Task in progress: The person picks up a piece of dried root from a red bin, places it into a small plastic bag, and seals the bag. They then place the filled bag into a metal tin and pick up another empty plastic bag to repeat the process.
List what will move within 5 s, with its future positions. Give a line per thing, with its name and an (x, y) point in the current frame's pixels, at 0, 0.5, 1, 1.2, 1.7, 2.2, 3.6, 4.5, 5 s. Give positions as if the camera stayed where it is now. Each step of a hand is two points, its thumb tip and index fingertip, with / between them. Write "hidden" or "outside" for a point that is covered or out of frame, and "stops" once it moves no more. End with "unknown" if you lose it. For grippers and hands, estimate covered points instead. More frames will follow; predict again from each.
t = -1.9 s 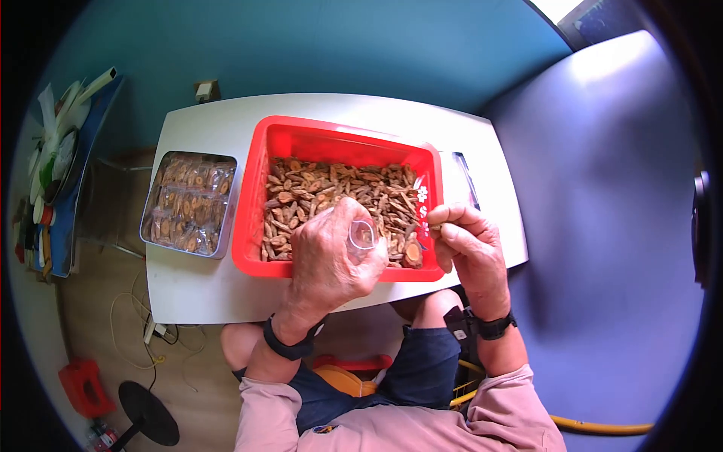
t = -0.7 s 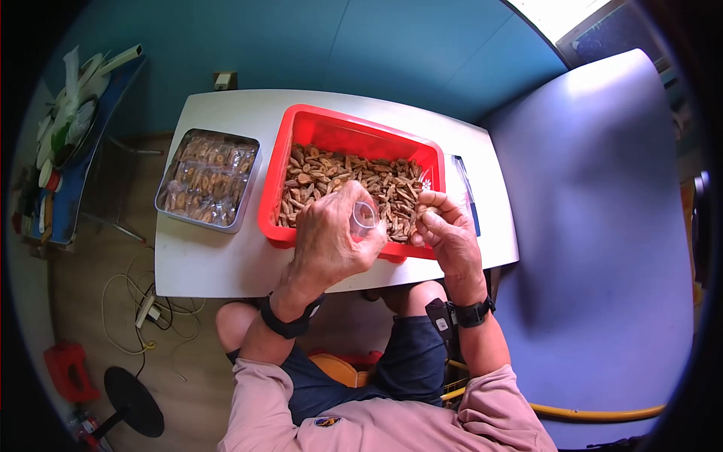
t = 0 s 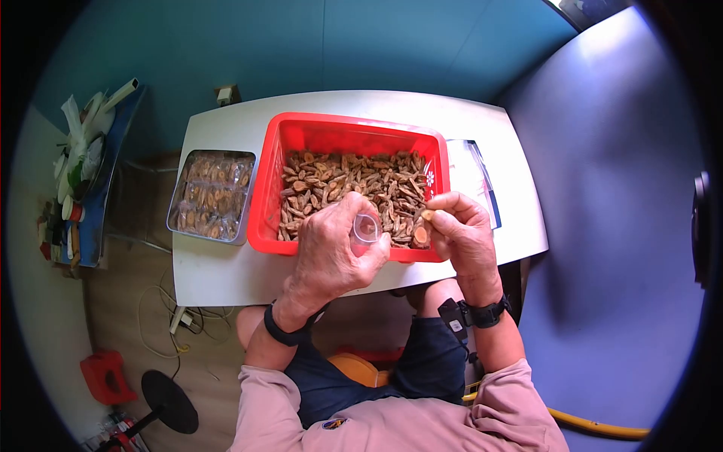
small clear plastic zip bag: (364, 232) (374, 218) (372, 212) (372, 214) (376, 217) (381, 220) (216, 186) (209, 191) (273, 192)
dried root slice: (428, 215) (432, 207) (415, 199) (408, 208) (395, 207) (377, 211) hidden hidden hidden
left hand: (381, 236)/(369, 221) (387, 221)/(375, 210) (383, 215)/(373, 204) (384, 217)/(374, 205) (386, 223)/(376, 208) (391, 226)/(381, 209) (235, 175)/(222, 182) (220, 182)/(212, 186) (286, 184)/(269, 188)
right hand: (439, 206)/(430, 203) (441, 204)/(434, 195) (428, 201)/(425, 188) (422, 212)/(422, 198) (403, 217)/(411, 202) (383, 220)/(388, 206) (334, 196)/(324, 189) (312, 174)/(319, 167) (358, 177)/(355, 172)

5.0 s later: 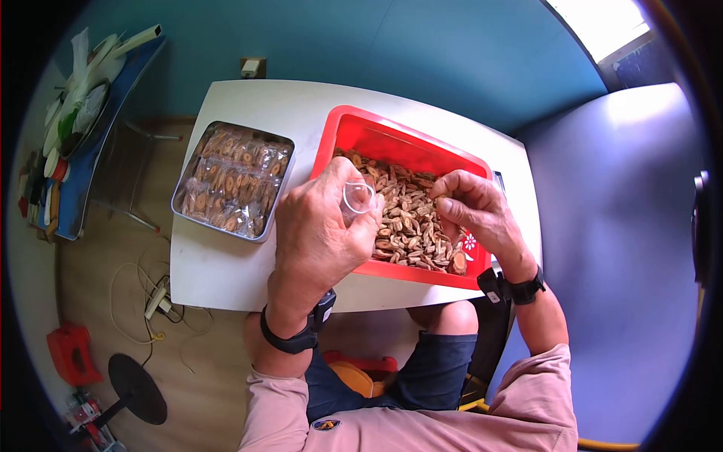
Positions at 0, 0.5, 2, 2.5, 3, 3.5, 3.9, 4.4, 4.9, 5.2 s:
small clear plastic zip bag: (357, 201) (422, 232) (430, 239) (431, 234) (461, 221) (454, 224) (456, 234) (444, 245) (437, 247) (437, 248)
dried root slice: (437, 203) (476, 215) hidden hidden hidden hidden hidden hidden hidden hidden
left hand: (373, 196)/(355, 196) (428, 231)/(418, 220) (433, 240)/(423, 225) (439, 245)/(431, 219) (442, 232)/(447, 210) (441, 235)/(442, 221) (455, 232)/(456, 229) (446, 230)/(449, 226) (440, 231)/(444, 228) (439, 230)/(442, 226)
right hand: (440, 202)/(434, 195) (474, 225)/(472, 202) (436, 253)/(431, 230) (440, 250)/(445, 237) (474, 229)/(478, 224) (463, 241)/(473, 231) (464, 237)/(469, 232) (455, 249)/(456, 236) (450, 247)/(453, 236) (449, 245)/(454, 235)

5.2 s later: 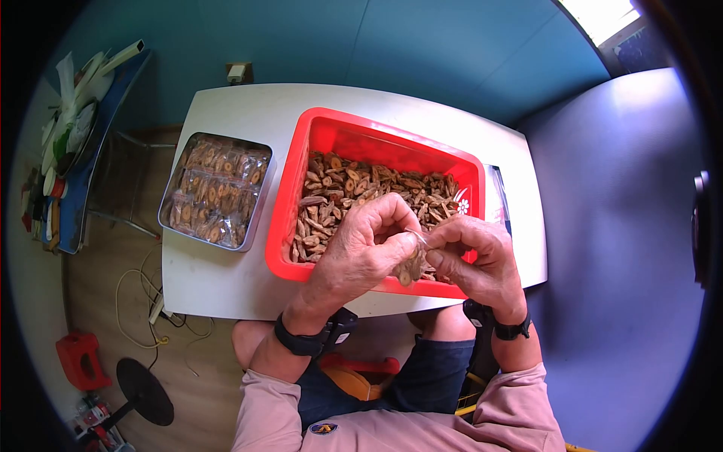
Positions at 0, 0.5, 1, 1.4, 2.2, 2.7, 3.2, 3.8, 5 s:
small clear plastic zip bag: (411, 260) (414, 216) (409, 225) (332, 194) (330, 191) (330, 190) (333, 193) (395, 225) (414, 233)
dried root slice: hidden hidden hidden hidden hidden hidden (430, 208) (458, 213) (428, 227)
left hand: (413, 240)/(417, 236) (407, 229)/(399, 183) (425, 235)/(410, 213) (356, 200)/(341, 187) (348, 200)/(333, 184) (348, 200)/(333, 184) (351, 201)/(336, 184) (400, 232)/(392, 215) (421, 242)/(406, 224)
right hand: (425, 257)/(431, 246) (428, 235)/(433, 231) (423, 238)/(426, 227) (451, 213)/(447, 204) (430, 211)/(428, 200) (431, 212)/(426, 203) (436, 214)/(438, 205) (462, 215)/(457, 198) (439, 223)/(438, 217)

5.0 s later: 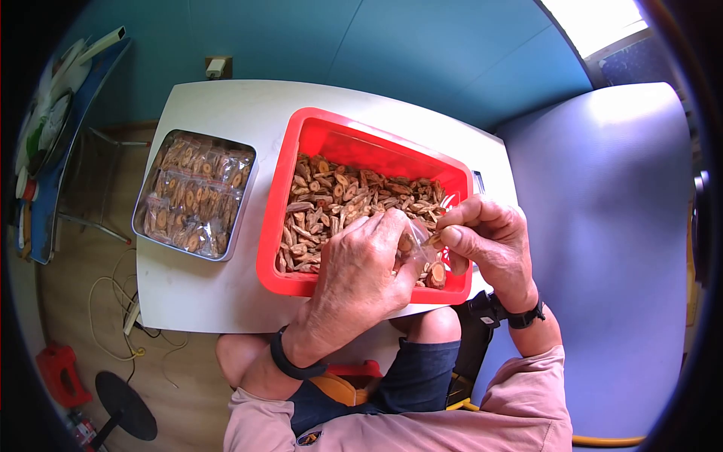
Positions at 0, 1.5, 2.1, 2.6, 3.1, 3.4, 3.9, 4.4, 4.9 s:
small clear plastic zip bag: (416, 243) (425, 263) (460, 352) (441, 434) (416, 438) (360, 414) (145, 232) (159, 183) (165, 189)
left hand: (423, 252)/(408, 234) (427, 275)/(420, 252) (458, 360)/(452, 357) (442, 439)/(435, 430) (407, 442)/(404, 435) (346, 419)/(350, 412) (138, 249)/(146, 247) (155, 182)/(157, 187) (155, 179)/(157, 185)
right hand: (446, 235)/(443, 228) (440, 260)/(437, 245) (481, 356)/(478, 344) (466, 430)/(452, 426) (431, 443)/(426, 434) (409, 424)/(403, 419) (454, 340)/(453, 337) (451, 316)/(451, 314) (456, 316)/(455, 315)

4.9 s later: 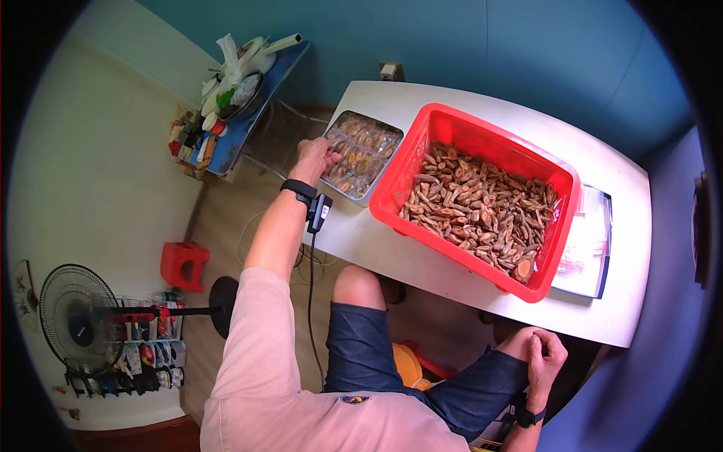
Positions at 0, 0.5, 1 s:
left hand: (328, 141)/(329, 145) (323, 142)/(325, 147) (342, 158)/(341, 153)

